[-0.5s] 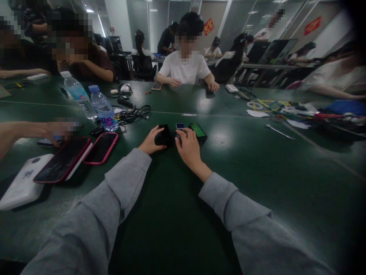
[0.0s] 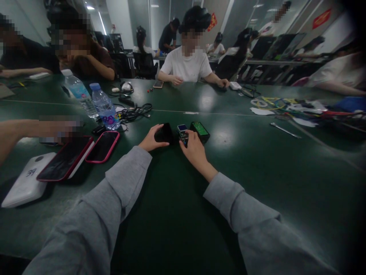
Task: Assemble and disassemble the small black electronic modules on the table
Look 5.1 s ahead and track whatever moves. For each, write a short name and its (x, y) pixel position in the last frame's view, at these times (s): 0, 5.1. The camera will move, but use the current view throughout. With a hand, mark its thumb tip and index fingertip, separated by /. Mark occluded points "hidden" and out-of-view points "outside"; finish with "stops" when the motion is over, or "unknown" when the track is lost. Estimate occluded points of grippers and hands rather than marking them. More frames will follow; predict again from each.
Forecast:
left hand: (167, 145)/(164, 126) (169, 143)/(169, 137)

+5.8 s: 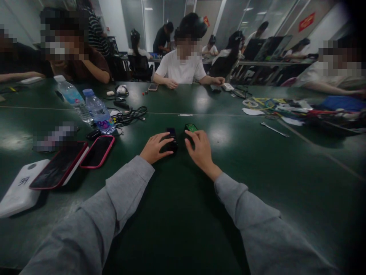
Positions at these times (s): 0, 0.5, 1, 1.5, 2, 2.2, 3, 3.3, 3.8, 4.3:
black plastic module case: (170, 141) (166, 135) (165, 134) (165, 134) (165, 134) (165, 134) (164, 134) (165, 130) (148, 130) (152, 134)
black plastic module case: (192, 134) (192, 134) (186, 134) (188, 135) (186, 131) (184, 132) (187, 132) (187, 131) (201, 127) (199, 132)
circuit board with small screen: (192, 130) (193, 130) (184, 132) hidden hidden hidden hidden hidden (187, 132) (187, 132)
left hand: (171, 151)/(172, 139) (166, 145)/(168, 134) (164, 144)/(166, 138) (164, 144)/(166, 138) (164, 144)/(166, 138) (164, 144)/(165, 138) (173, 143)/(167, 126) (173, 139)/(169, 124) (155, 137)/(150, 123) (164, 142)/(163, 132)
right hand: (185, 141)/(184, 132) (193, 141)/(194, 131) (188, 143)/(183, 136) (187, 141)/(194, 129) (190, 137)/(187, 127) (184, 139)/(184, 127) (185, 138)/(187, 127) (186, 138)/(188, 127) (200, 133)/(204, 123) (192, 134)/(192, 128)

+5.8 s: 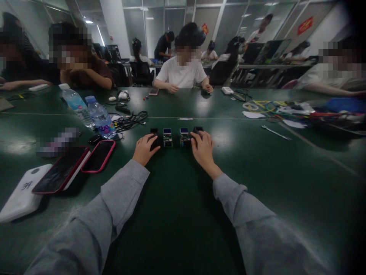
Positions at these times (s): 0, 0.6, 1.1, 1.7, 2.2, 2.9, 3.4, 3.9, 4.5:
left hand: (159, 147)/(157, 137) (165, 147)/(168, 139) (167, 146)/(170, 138) (152, 135)/(153, 132) (156, 135)/(154, 132) (153, 135)/(154, 133) stops
right hand: (193, 139)/(191, 133) (185, 145)/(185, 138) (185, 144)/(184, 138) (198, 141)/(199, 132) (195, 141)/(198, 133) (198, 141)/(199, 133) (208, 137)/(208, 134) (208, 137)/(206, 135) (204, 139)/(210, 134)

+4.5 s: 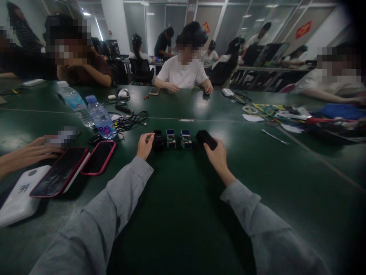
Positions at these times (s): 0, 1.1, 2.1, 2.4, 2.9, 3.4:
right hand: (206, 142)/(212, 137) (236, 164)/(241, 148) (188, 143)/(190, 138) (192, 139)/(193, 137) (189, 140)/(194, 135) (194, 137)/(193, 138)

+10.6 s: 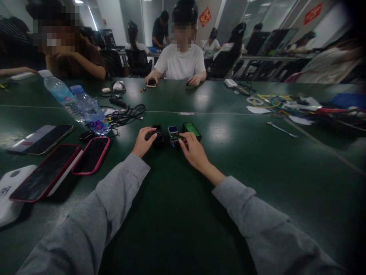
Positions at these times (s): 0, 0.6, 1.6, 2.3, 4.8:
left hand: (155, 135)/(156, 130) (152, 133)/(155, 130) (151, 138)/(155, 129) (156, 136)/(156, 128) (158, 134)/(160, 137)
right hand: (180, 142)/(179, 135) (175, 147)/(175, 140) (179, 145)/(180, 134) (178, 146)/(181, 132) unknown

